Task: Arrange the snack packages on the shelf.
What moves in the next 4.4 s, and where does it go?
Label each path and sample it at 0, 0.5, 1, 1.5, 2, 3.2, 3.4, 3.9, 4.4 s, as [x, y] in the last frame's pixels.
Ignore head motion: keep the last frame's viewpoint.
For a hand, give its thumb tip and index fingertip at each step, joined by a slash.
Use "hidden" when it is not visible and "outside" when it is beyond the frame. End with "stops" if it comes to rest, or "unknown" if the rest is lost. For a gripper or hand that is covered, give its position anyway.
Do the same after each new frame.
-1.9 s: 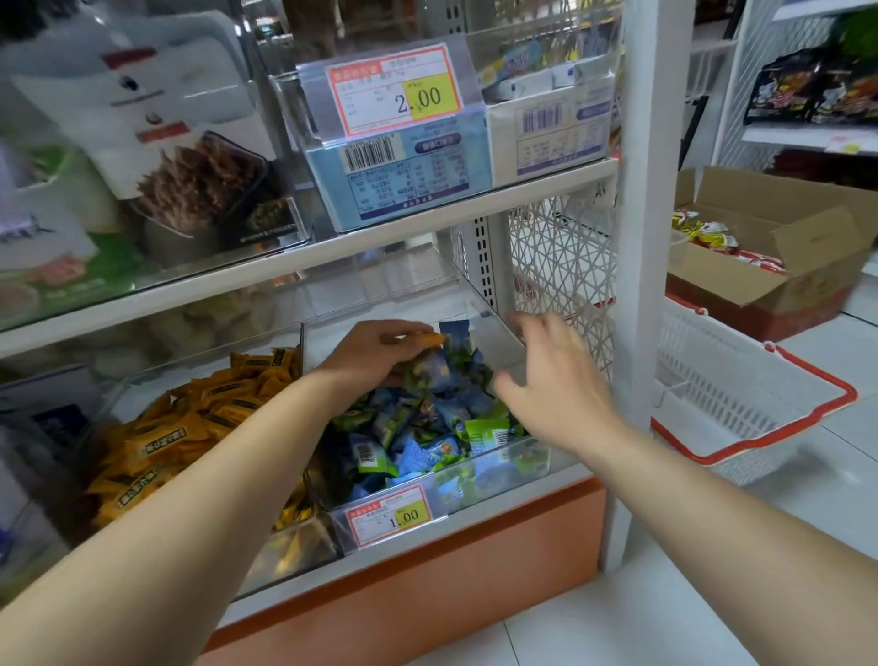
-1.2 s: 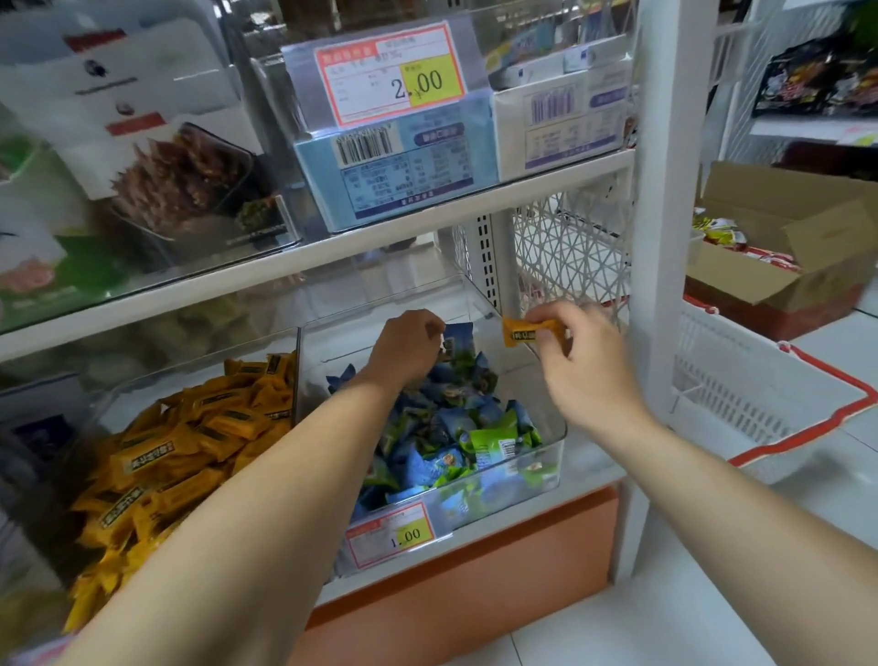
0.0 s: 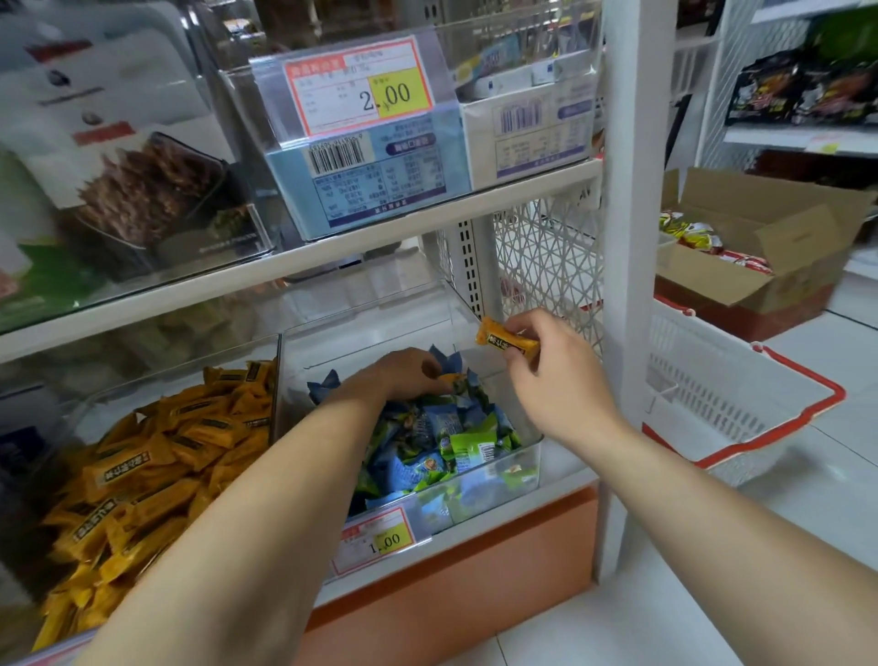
orange snack packet: [506, 339] [507, 338] [453, 333] [335, 400] [182, 376] hidden hidden hidden hidden
orange snack packets: [447, 380] [435, 368] [395, 336] [293, 412] hidden hidden hidden hidden hidden
left hand: [451, 387]/[440, 375] [430, 377]/[434, 362] [385, 336]/[383, 320] [296, 423]/[305, 405] [134, 466]/[149, 417] [419, 465]/[427, 432] [493, 435]/[495, 400] [424, 416]/[421, 396] [497, 457]/[481, 416]
right hand: [507, 344]/[504, 326] [507, 342]/[502, 326] [455, 346]/[456, 337] [315, 393]/[310, 397] [154, 387]/[172, 383] [493, 366]/[500, 320] [505, 392]/[509, 340] [494, 423]/[502, 340] [496, 421]/[502, 340]

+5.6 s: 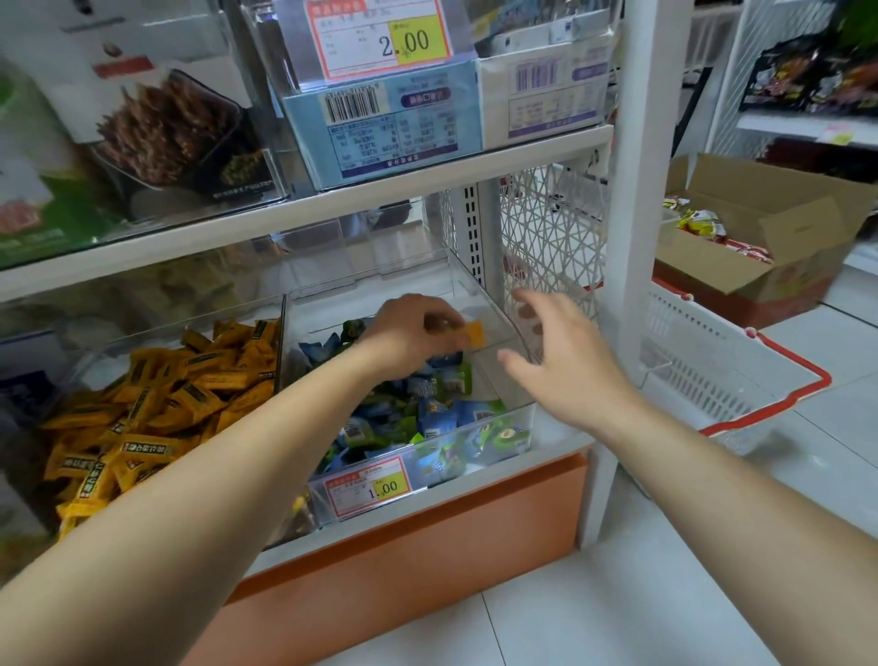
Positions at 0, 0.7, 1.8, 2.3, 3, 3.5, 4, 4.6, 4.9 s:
orange snack packet: [468, 334] [526, 314] [469, 331] [370, 345] hidden hidden hidden hidden hidden
orange snack packet: hidden hidden [389, 338] [332, 354] hidden hidden hidden hidden hidden
left hand: [472, 335]/[463, 330] [461, 400]/[459, 399] [422, 344]/[416, 338] [335, 328]/[343, 331] [167, 339]/[171, 322] [302, 433]/[274, 360] [306, 436]/[281, 363] stops
right hand: [498, 345]/[515, 285] [522, 312]/[535, 339] [463, 324]/[474, 351] [372, 340]/[377, 325] [312, 369]/[311, 358] [376, 433]/[377, 435] [364, 453]/[349, 437] [395, 387]/[385, 376] [414, 435]/[389, 434]

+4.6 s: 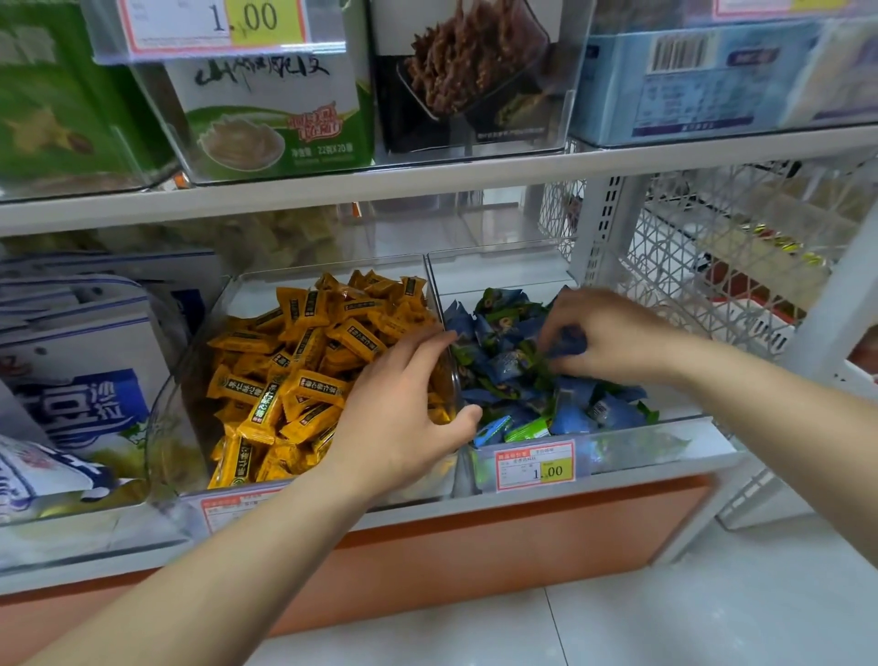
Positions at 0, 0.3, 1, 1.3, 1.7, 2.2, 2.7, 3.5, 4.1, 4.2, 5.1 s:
orange snack packet: hidden hidden hidden [564, 405] [508, 327] hidden hidden hidden hidden hidden hidden
left hand: [478, 402]/[455, 324] [479, 402]/[454, 326] [485, 400]/[456, 322] [486, 396]/[455, 322] [512, 332]/[513, 299] [477, 401]/[435, 332] [472, 404]/[441, 341] [474, 402]/[445, 342] [477, 402]/[445, 350] [477, 404]/[447, 359] [475, 407]/[452, 369]
right hand: [548, 369]/[539, 357] [554, 423]/[519, 415] [576, 419]/[553, 422] [552, 396]/[556, 386] [538, 318]/[534, 303] [478, 443]/[463, 433] [534, 374]/[508, 356] [524, 385]/[527, 384] [506, 376]/[488, 377] [513, 366]/[504, 368] [500, 389]/[500, 337]

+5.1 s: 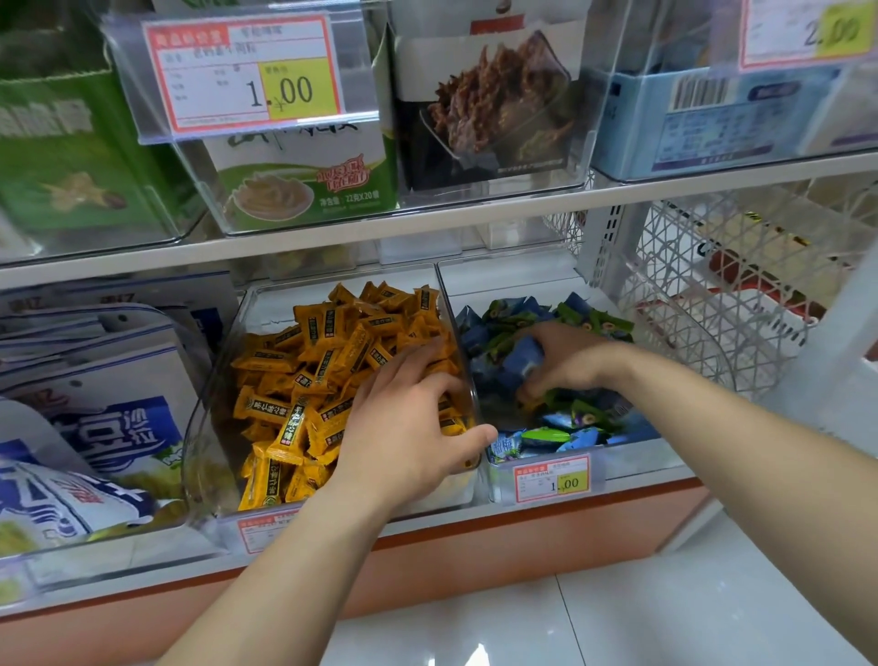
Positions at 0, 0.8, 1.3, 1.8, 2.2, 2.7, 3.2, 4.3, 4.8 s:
clear bin of blue and green snacks: [556, 380] [556, 380] [556, 381] [580, 377] [575, 377] [564, 379] stops
left hand: [496, 425]/[471, 386] [481, 328]/[468, 295] [474, 388]/[446, 334] [453, 399]/[444, 337] [517, 398]/[482, 329] [512, 403]/[478, 336] [508, 403]/[476, 336] stops
right hand: [515, 399]/[513, 344] [557, 349]/[577, 297] [484, 430]/[469, 398] [517, 437]/[536, 411] [504, 415]/[492, 408] [503, 385]/[475, 328] [531, 338]/[552, 350] [507, 408]/[517, 388] [508, 411]/[497, 374]

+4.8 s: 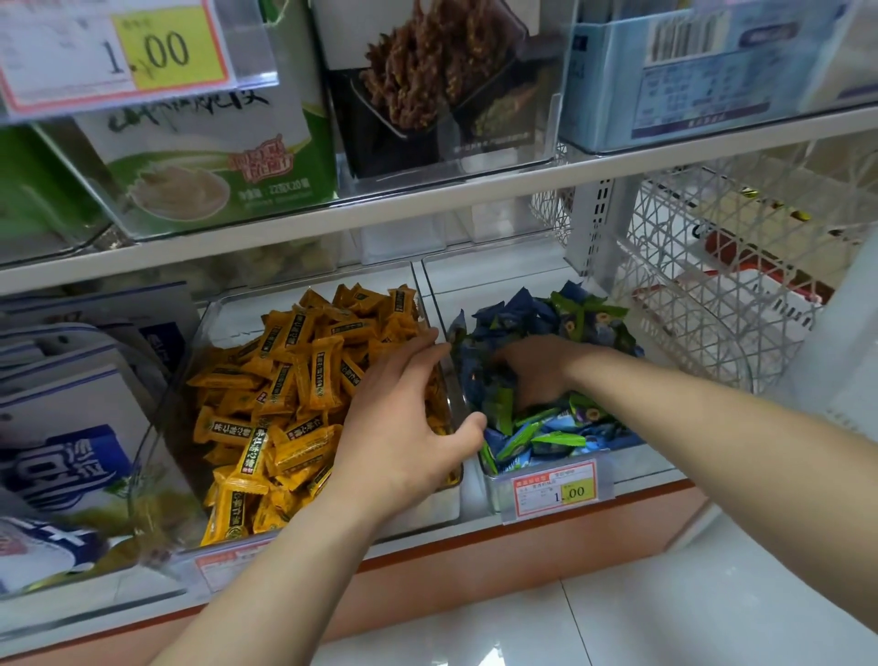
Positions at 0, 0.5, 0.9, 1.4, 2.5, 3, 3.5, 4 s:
clear bin of orange snacks: [316, 415] [316, 415] [316, 415] [316, 415] [316, 415] [337, 411] [345, 408] [365, 400]
left hand: [484, 415]/[451, 337] [484, 410]/[450, 333] [482, 401]/[447, 323] [141, 489]/[143, 449] [166, 522]/[139, 481] [156, 522]/[141, 487] [159, 520]/[140, 488] [170, 521]/[132, 462]
right hand: [496, 415]/[485, 375] [527, 310]/[528, 277] [487, 324]/[483, 309] [242, 443]/[228, 419] [171, 527]/[213, 498] [217, 617]/[217, 507] [180, 643]/[265, 528] [195, 618]/[264, 516]

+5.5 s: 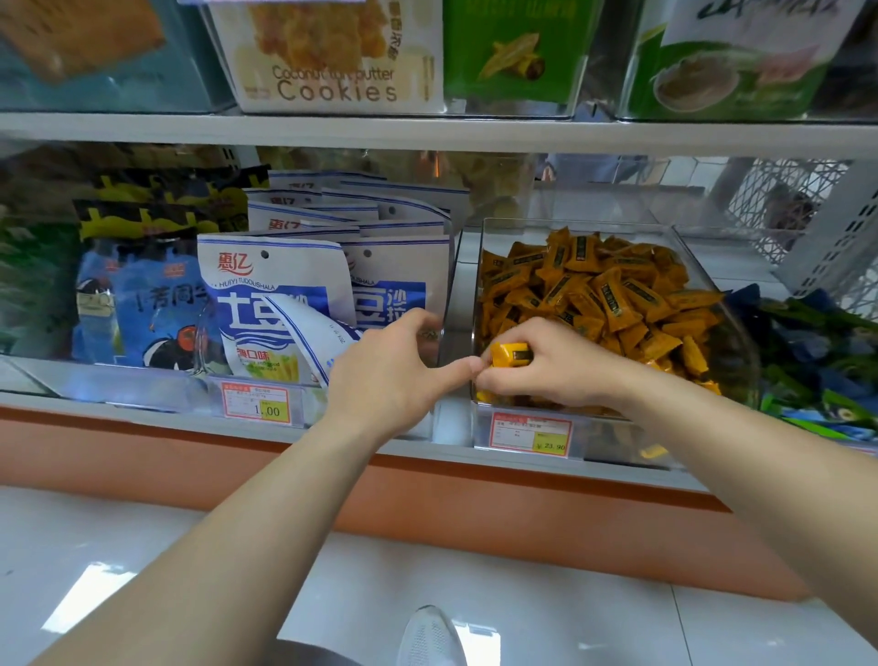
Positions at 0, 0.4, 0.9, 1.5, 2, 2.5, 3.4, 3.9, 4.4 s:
small green and blue snack packet: hidden hidden hidden hidden hidden [509, 396] [834, 307] hidden hidden
left hand: [483, 356]/[439, 317] [476, 353]/[438, 315] [479, 352]/[438, 313] [478, 349]/[440, 311] [478, 353]/[440, 312] [480, 355]/[441, 314] [681, 401]/[703, 397] [603, 391]/[604, 379] [619, 406]/[642, 397]
right hand: [469, 377]/[498, 387] [458, 289]/[497, 298] [480, 306]/[477, 293] [493, 465]/[475, 387] [494, 460]/[508, 421] [487, 422]/[494, 402] [834, 326]/[826, 320] [721, 356]/[729, 297] [723, 362]/[733, 294]

